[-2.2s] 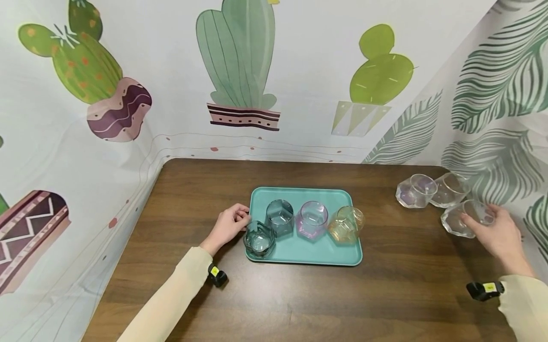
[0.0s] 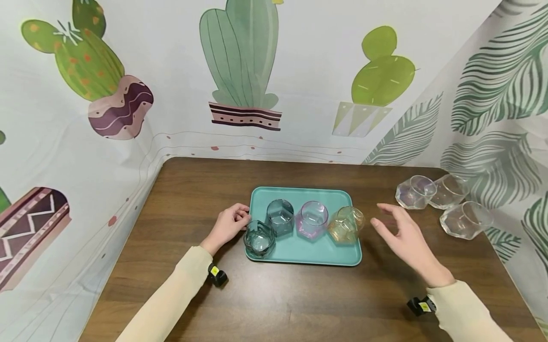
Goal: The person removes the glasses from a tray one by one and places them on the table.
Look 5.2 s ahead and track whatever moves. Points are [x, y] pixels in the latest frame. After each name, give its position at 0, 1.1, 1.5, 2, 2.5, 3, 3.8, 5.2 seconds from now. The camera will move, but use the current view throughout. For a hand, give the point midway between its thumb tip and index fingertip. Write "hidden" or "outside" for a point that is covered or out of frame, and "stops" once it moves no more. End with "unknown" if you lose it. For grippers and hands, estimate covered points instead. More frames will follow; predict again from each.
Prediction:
amber faceted glass: [346, 225] [346, 225] [346, 225] [354, 225] [374, 223] [408, 221] [431, 219] [431, 218]
right hand: [378, 214] [351, 224] [351, 225] [359, 224] [381, 223] [413, 221] [440, 217] [432, 229]

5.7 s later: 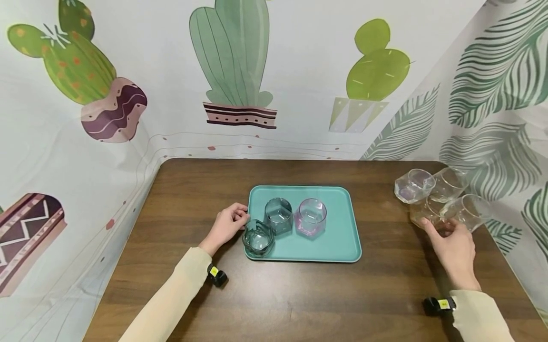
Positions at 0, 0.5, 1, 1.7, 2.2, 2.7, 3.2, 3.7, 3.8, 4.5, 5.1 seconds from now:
pink faceted glass: [311, 218] [311, 218] [311, 218] [311, 218] [311, 218] [311, 218] [312, 218] [326, 219] [330, 219] [368, 222] [411, 226]
right hand: [438, 223] [450, 220] [413, 210] [356, 205] [325, 212] [312, 215] [314, 216] [328, 218] [332, 218] [371, 221] [415, 225]

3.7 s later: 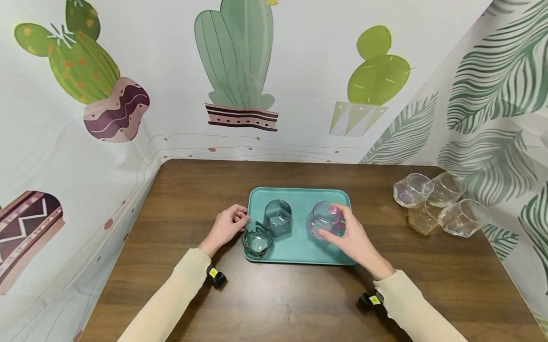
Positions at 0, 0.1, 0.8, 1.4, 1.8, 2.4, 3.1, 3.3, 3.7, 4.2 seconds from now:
pink faceted glass: [325, 221] [329, 221] [367, 224] [410, 229] [438, 237] [480, 253] stops
right hand: [327, 220] [332, 220] [371, 223] [414, 228] [442, 236] [480, 254] [496, 248] [496, 248] [504, 249] [536, 253]

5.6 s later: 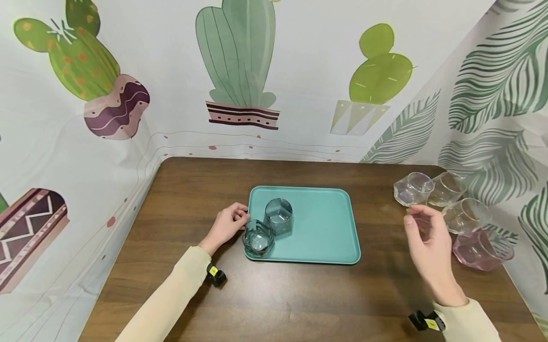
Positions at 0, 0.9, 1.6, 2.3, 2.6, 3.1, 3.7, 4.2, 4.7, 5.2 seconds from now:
smoky gray faceted glass: [278, 217] [278, 217] [278, 217] [278, 217] [279, 216] [280, 215] [290, 218] [305, 221] [327, 224] [363, 226]
right hand: [413, 213] [360, 204] [317, 204] [286, 212] [282, 212] [278, 213] [288, 215] [305, 219] [328, 221] [367, 224]

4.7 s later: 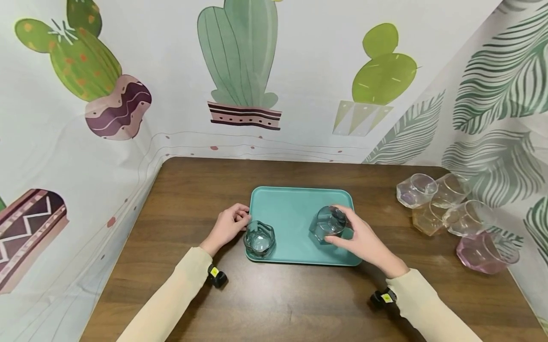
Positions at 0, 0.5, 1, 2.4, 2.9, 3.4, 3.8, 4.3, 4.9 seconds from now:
smoky gray faceted glass: [329, 225] [366, 228] [409, 234] [447, 253] stops
right hand: [331, 223] [370, 226] [413, 233] [455, 252] [464, 262] [468, 256] [472, 254] [450, 245] [368, 224]

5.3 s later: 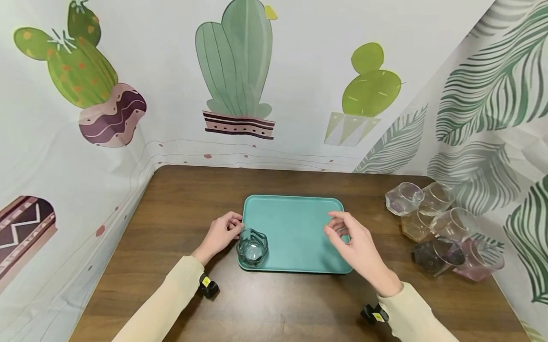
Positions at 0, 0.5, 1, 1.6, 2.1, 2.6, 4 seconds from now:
dark green twisted glass: [253, 247] [253, 247] [253, 247] [253, 247] [257, 246] [277, 242] [331, 225]
right hand: [328, 224] [286, 230] [261, 245] [252, 247] [260, 247] [280, 243] [336, 227]

